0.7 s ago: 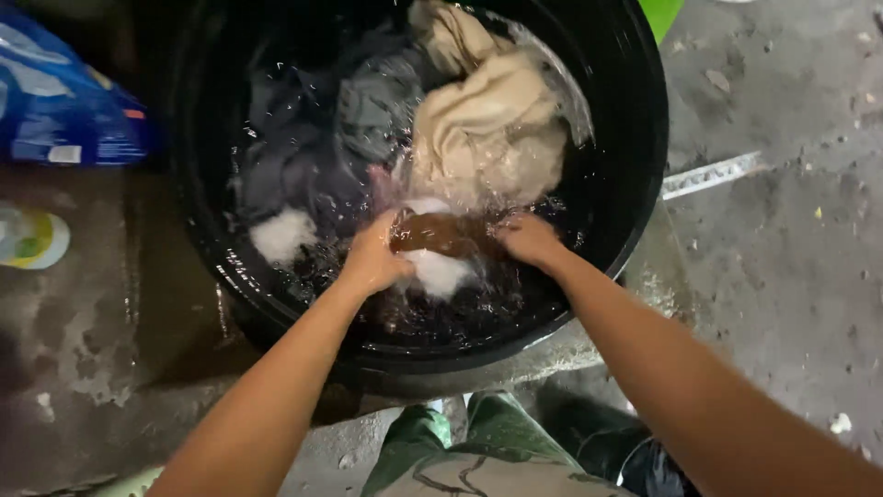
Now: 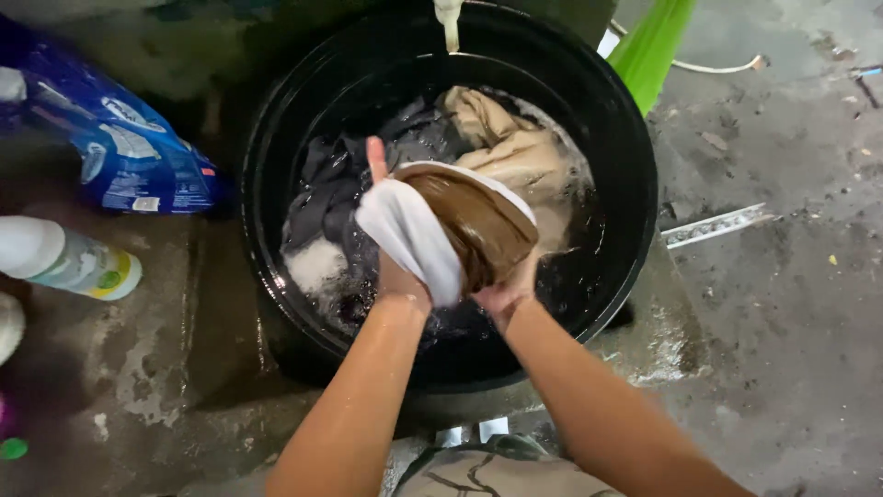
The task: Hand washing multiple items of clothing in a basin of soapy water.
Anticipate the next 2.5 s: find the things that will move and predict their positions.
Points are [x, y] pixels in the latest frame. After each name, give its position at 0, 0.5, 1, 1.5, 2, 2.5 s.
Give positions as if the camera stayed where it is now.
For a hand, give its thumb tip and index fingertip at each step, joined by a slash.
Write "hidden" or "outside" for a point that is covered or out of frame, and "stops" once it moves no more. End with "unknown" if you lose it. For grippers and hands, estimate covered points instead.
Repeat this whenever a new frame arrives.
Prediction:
brown and white garment: [448, 229] [448, 256] [474, 317] [474, 260] [488, 283] [493, 260]
left hand: [433, 209]/[434, 175] [445, 204]/[465, 212] [473, 224]/[487, 232] [423, 221]/[440, 205] [470, 294]/[460, 263] [455, 248]/[451, 213]
right hand: [525, 211]/[474, 202] [420, 311]/[428, 284] [424, 393]/[410, 386] [560, 226]/[519, 234] [518, 293]/[541, 268] [541, 252]/[533, 256]

